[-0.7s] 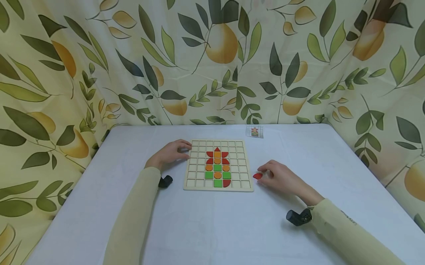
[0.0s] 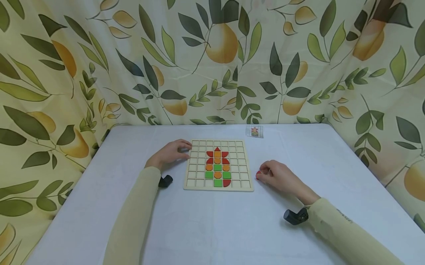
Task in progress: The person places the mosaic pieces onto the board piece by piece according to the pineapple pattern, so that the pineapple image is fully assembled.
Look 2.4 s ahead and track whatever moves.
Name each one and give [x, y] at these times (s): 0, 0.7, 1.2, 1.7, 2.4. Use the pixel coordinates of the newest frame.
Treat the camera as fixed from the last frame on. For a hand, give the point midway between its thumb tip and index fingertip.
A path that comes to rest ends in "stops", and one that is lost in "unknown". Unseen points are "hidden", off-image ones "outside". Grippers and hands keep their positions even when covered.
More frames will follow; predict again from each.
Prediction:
red quarter-circle mosaic piece: [259, 175] [257, 173] [250, 168] [209, 182] [208, 181]
right hand: [266, 173] [264, 174] [256, 171] [218, 184] [214, 183]

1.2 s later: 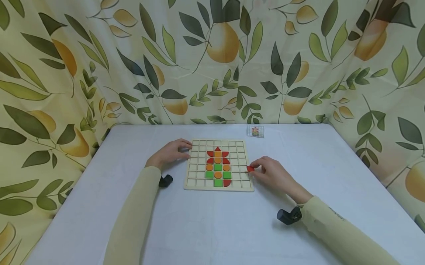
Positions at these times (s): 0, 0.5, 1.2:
red quarter-circle mosaic piece: [250, 169] [210, 182] [208, 181]
right hand: [256, 171] [218, 184] [214, 183]

